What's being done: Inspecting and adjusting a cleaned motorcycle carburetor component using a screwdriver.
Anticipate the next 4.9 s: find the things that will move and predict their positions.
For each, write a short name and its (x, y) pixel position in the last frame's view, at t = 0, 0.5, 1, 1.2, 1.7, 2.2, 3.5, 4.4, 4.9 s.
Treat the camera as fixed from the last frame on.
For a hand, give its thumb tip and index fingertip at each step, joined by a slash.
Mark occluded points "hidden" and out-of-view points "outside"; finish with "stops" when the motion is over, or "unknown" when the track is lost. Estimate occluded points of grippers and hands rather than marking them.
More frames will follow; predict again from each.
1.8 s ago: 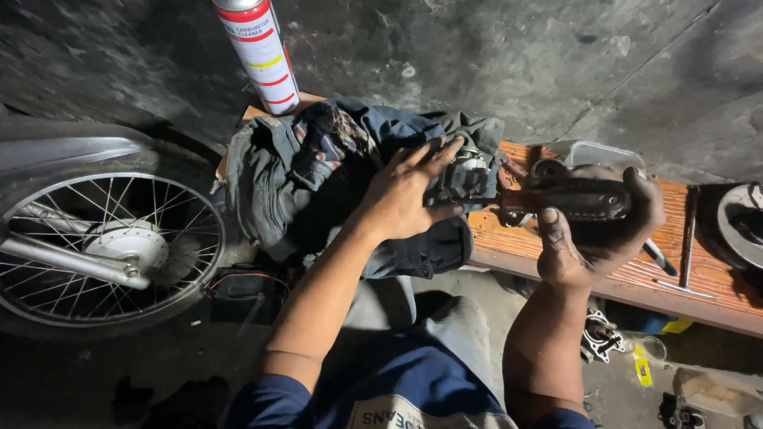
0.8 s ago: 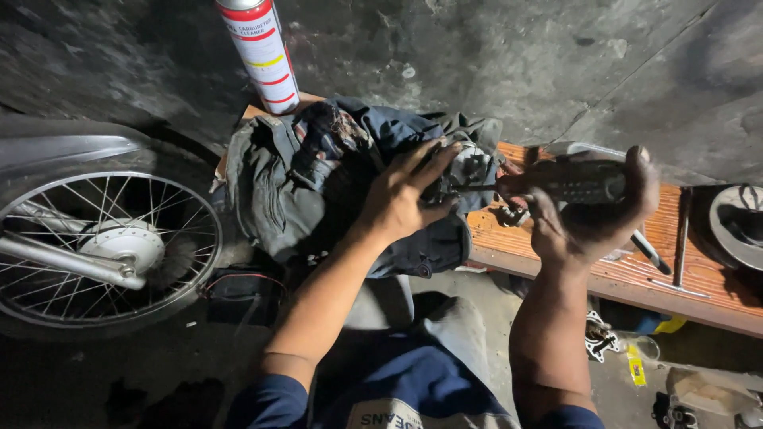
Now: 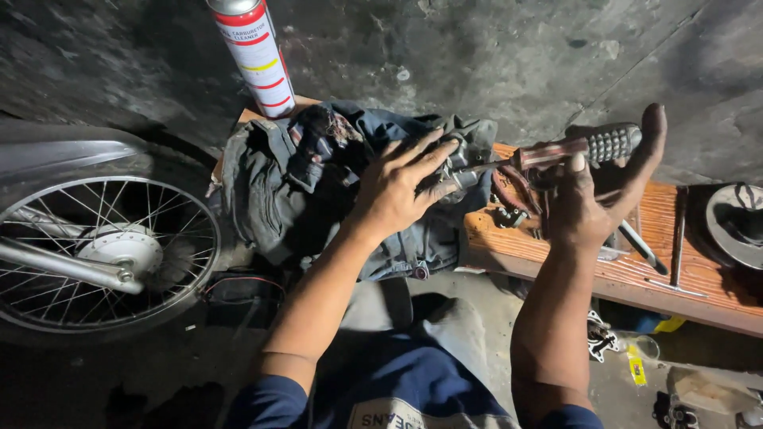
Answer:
red and gray screwdriver: (558, 154) (555, 158) (566, 169) (567, 171) (564, 176) (564, 173) (564, 182) (565, 185) (563, 191)
metal carburetor: (453, 164) (453, 168) (460, 171) (464, 174) stops
left hand: (453, 186)/(454, 142) (452, 188)/(461, 143) (465, 194)/(467, 148) (469, 194)/(471, 153) stops
right hand: (576, 155)/(655, 110) (575, 152)/(651, 121) (591, 167)/(656, 132) (615, 170)/(667, 134) (603, 179)/(659, 143) (601, 176)/(672, 135) (610, 188)/(670, 143) (603, 187)/(673, 156) (616, 205)/(671, 157)

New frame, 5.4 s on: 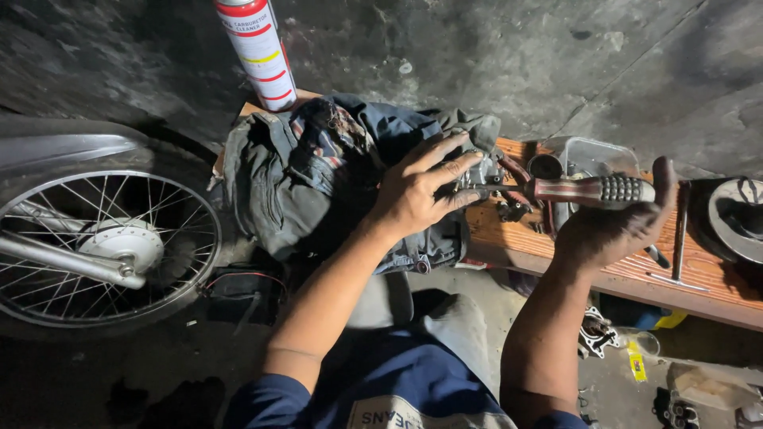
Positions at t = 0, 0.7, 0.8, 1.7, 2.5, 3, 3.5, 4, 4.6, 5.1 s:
right hand: (654, 207)/(670, 163) (603, 197)/(669, 147) (604, 198)/(672, 146) (610, 192)/(663, 162) (617, 205)/(667, 160) (625, 198)/(655, 167) (615, 209)/(676, 159) (612, 209)/(638, 177) (599, 198)/(664, 170) (606, 216)/(669, 166)

